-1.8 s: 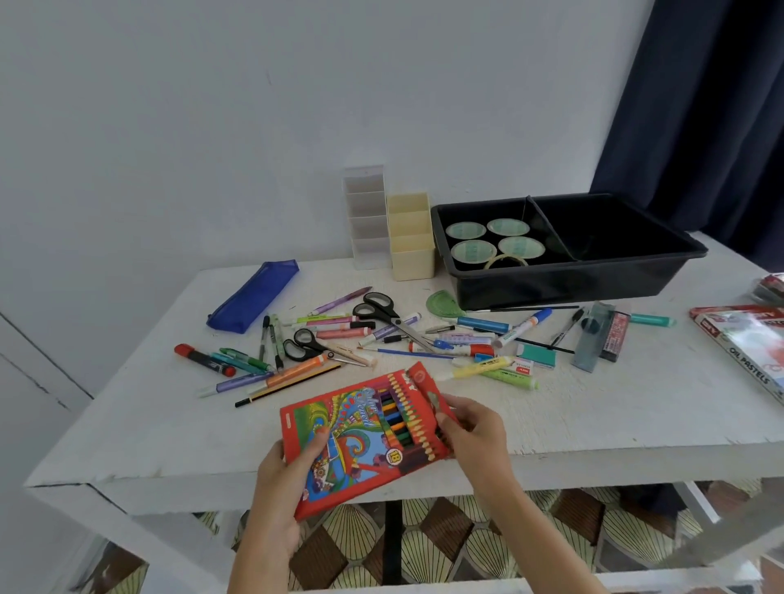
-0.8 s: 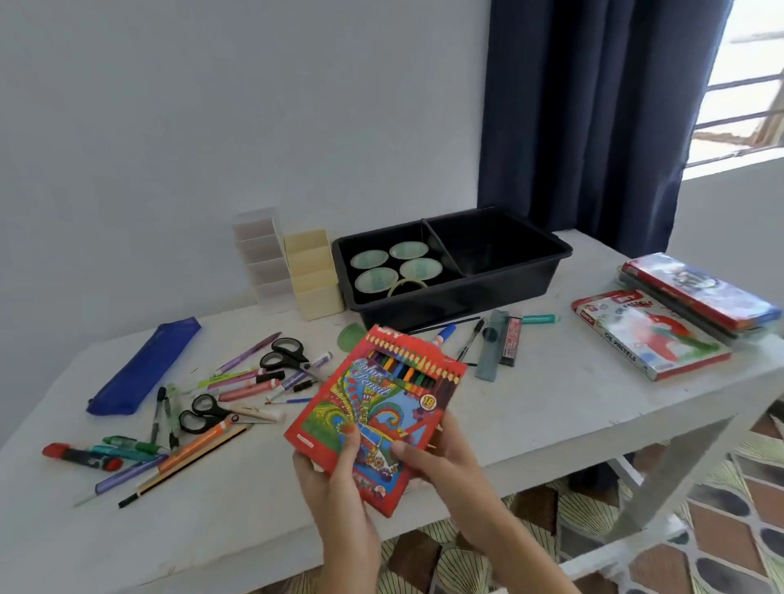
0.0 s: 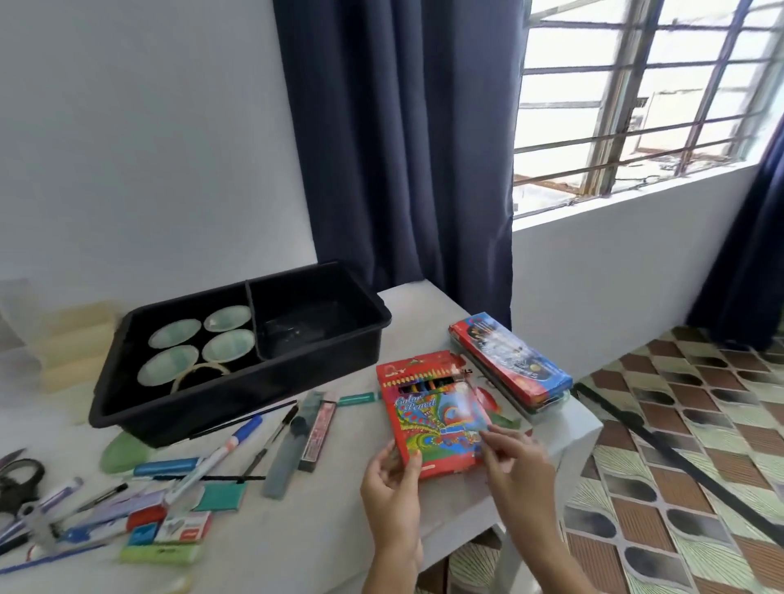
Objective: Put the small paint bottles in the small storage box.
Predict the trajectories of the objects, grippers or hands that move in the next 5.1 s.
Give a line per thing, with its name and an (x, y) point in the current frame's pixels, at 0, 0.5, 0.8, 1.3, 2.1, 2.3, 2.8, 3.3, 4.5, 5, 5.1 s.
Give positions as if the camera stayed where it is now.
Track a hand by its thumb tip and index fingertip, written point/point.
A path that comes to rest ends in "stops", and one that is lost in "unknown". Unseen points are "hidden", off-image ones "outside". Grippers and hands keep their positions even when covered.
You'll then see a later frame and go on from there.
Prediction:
red colored pencil box: (435, 414) (468, 396) (399, 400) stops
lavender highlighter: (129, 505) (129, 505) (129, 505) (129, 505) (109, 507) (116, 505) (167, 438) (176, 438) outside (2, 316) (0, 317)
pale mauve highlighter: hidden hidden hidden hidden (116, 519) (116, 519) (158, 491) (122, 456) outside outside outside
left hand: (418, 452)/(398, 441) (449, 437)/(436, 427) (417, 443)/(415, 428) (190, 546)/(203, 524) outside outside (157, 488)/(160, 469) (126, 452)/(123, 436) outside outside outside
right hand: (477, 447)/(476, 433) (488, 453)/(486, 442) (463, 457)/(456, 439) (282, 529)/(251, 524) (133, 513)/(128, 497) (126, 504)/(135, 496) (189, 430)/(194, 419) (188, 437)/(192, 418) outside (12, 314)/(14, 321) (24, 317)/(12, 327)

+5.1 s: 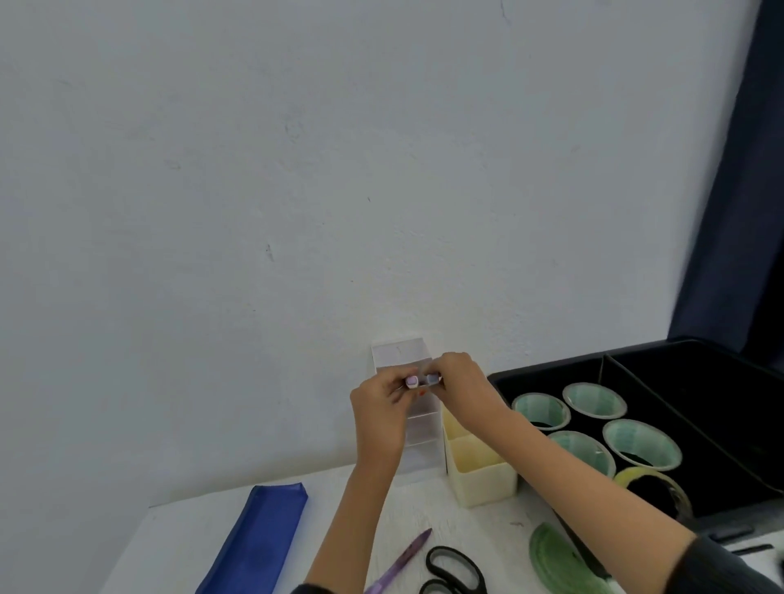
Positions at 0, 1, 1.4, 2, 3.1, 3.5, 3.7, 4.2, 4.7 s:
blue highlighter: hidden hidden hidden outside outside outside outside (529, 509) (427, 371)
pale green highlighter: outside outside outside outside outside outside outside (498, 490) (379, 385)
left hand: (419, 384)/(425, 366) (411, 408)/(417, 375) (541, 548)/(548, 522) outside outside outside outside/(735, 563) (534, 506)/(528, 483) (397, 398)/(396, 378)
right hand: (441, 381)/(442, 393) (476, 423)/(460, 389) (596, 567)/(577, 561) outside/(674, 584) outside outside outside/(748, 540) (540, 495)/(533, 477) (438, 381)/(432, 363)

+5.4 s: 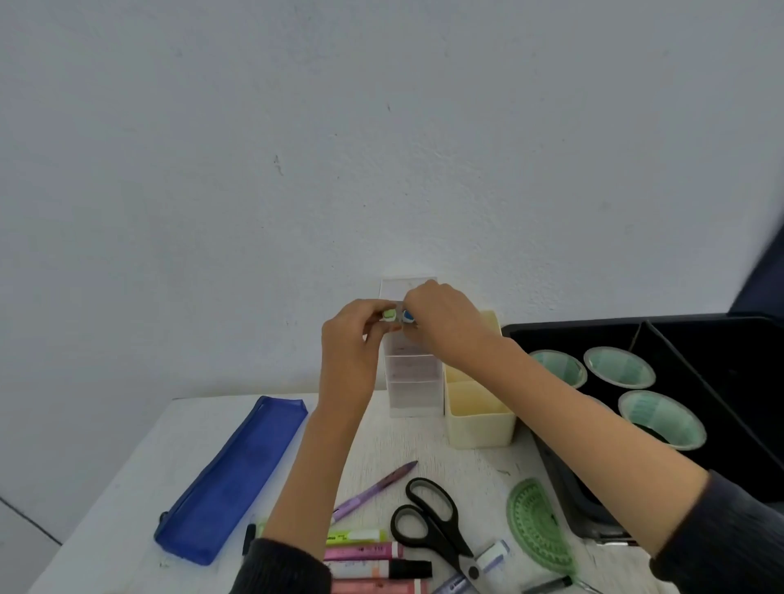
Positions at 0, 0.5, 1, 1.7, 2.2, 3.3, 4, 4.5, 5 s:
purple highlighter: (475, 568) (475, 568) (475, 568) (475, 568) (475, 568) (475, 568) (475, 568) outside (492, 590)
left hand: (385, 319)/(396, 303) (394, 320)/(407, 307) (394, 328)/(404, 323) (389, 319)/(395, 318) (393, 317)/(392, 314) (402, 326)/(403, 321) (399, 386)/(413, 365) (384, 557)/(402, 543) (417, 577)/(422, 537)
right hand: (417, 312)/(415, 314) (408, 319)/(406, 320) (411, 313)/(405, 310) (411, 310)/(402, 308) (420, 327)/(405, 312) (440, 340)/(441, 286) (451, 383)/(439, 367) (493, 553)/(471, 526) (527, 560)/(522, 549)

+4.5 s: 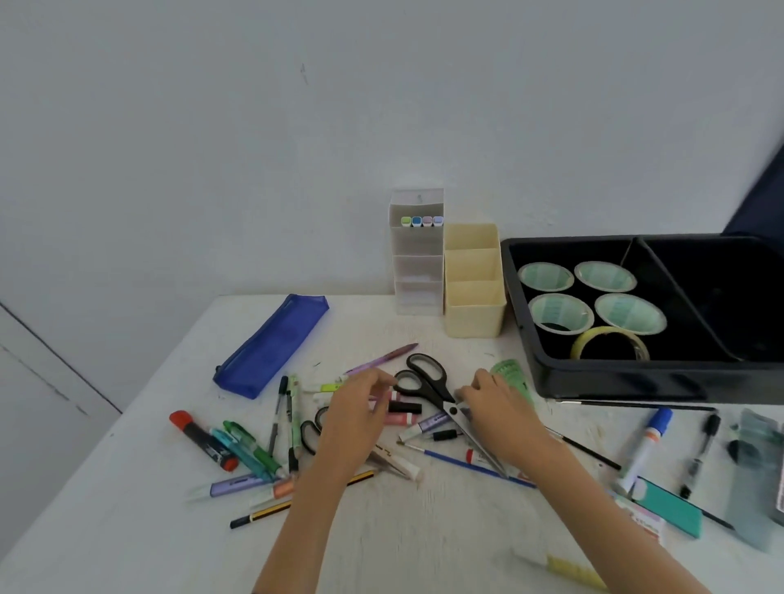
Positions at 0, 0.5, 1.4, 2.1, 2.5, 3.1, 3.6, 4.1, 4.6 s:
purple highlighter: (430, 424) (463, 413) (437, 240) (395, 219) stops
neon lime highlighter: (328, 387) (328, 387) (328, 387) (328, 387) (328, 387) (328, 387) (373, 384) (369, 355) (354, 250)
magenta highlighter: (368, 392) (368, 392) (368, 392) (368, 392) (368, 392) (368, 392) (373, 396) (381, 382) (408, 309)
left hand: (384, 393)/(398, 384) (410, 410)/(415, 386) (386, 268)/(397, 268) (363, 217)/(399, 224) (373, 222)/(400, 224) (382, 329)/(393, 323) (372, 382)/(379, 369) (383, 362)/(385, 349) (367, 259)/(364, 244)
right hand: (471, 403)/(456, 387) (495, 401)/(492, 395) (450, 238)/(453, 214) (404, 224)/(399, 222) (402, 223)/(402, 228) (396, 305)/(394, 304) (383, 387)/(391, 389) (401, 380)/(400, 381) (442, 284)/(436, 276)

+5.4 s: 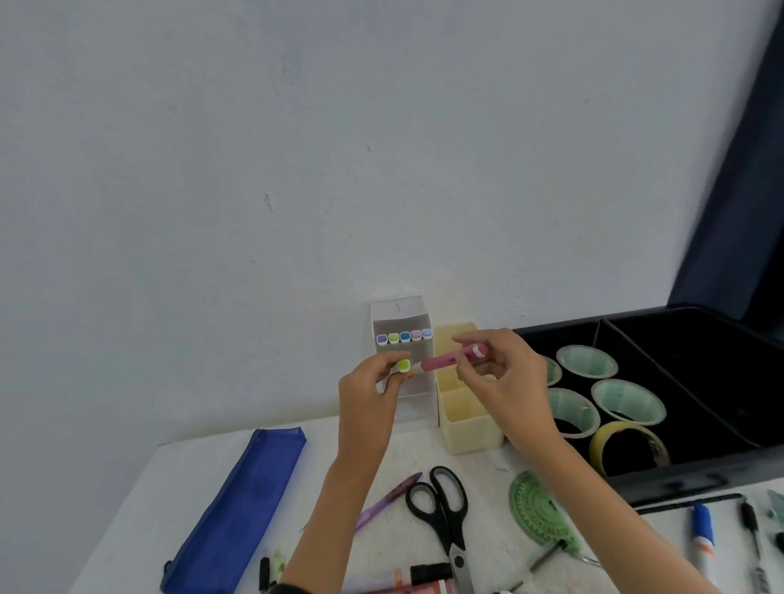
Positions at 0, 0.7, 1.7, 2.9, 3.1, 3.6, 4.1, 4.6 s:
neon lime highlighter: (403, 365) (415, 365) stops
magenta highlighter: (451, 359) (447, 356) (428, 367) stops
left hand: (405, 369)/(410, 352) (414, 368)/(421, 361) (414, 362)/(420, 360) (747, 564)/(762, 561) (756, 584)/(779, 574) outside (749, 552)/(768, 543) outside/(683, 593)
right hand: (459, 357)/(455, 340) (445, 363)/(443, 348) (428, 361)/(419, 361) outside outside outside outside (758, 538)/(738, 516)

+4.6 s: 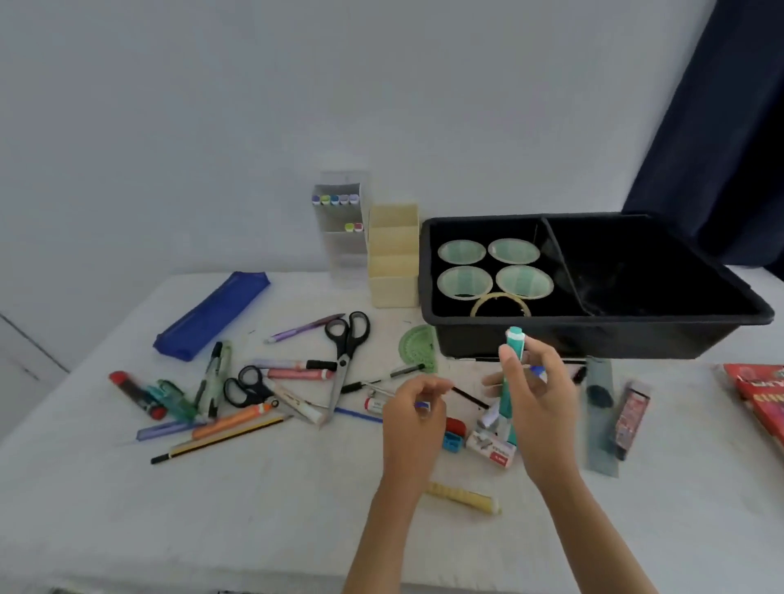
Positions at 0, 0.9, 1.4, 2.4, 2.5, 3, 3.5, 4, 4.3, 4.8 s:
teal highlighter: (511, 374) (484, 419) (359, 327) (331, 229) (332, 227) (336, 229) (339, 231) (324, 223) stops
yellow highlighter: (462, 496) (432, 434) (294, 288) (271, 196) (280, 199) (313, 223) (329, 229) (315, 224) stops
salmon pink highlighter: (295, 374) (295, 374) (295, 374) (295, 374) (295, 374) (295, 374) (295, 374) (295, 374) (284, 374) (288, 317)
left hand: (439, 395)/(454, 384) (438, 434)/(450, 427) (304, 296)/(315, 292) (285, 206)/(285, 195) (289, 208)/(294, 197) (312, 229)/(321, 221) (319, 239)/(327, 229) (301, 256)/(301, 243) (257, 322)/(260, 311) (248, 317)/(254, 305)
right hand: (506, 349)/(509, 340) (484, 389)/(470, 381) (356, 303)/(365, 282) (332, 232)/(329, 226) (334, 228)/(333, 227) (349, 226)/(345, 227) (349, 233)/(340, 228) (329, 257)/(319, 245) (295, 364)/(294, 359) (295, 317)/(295, 313)

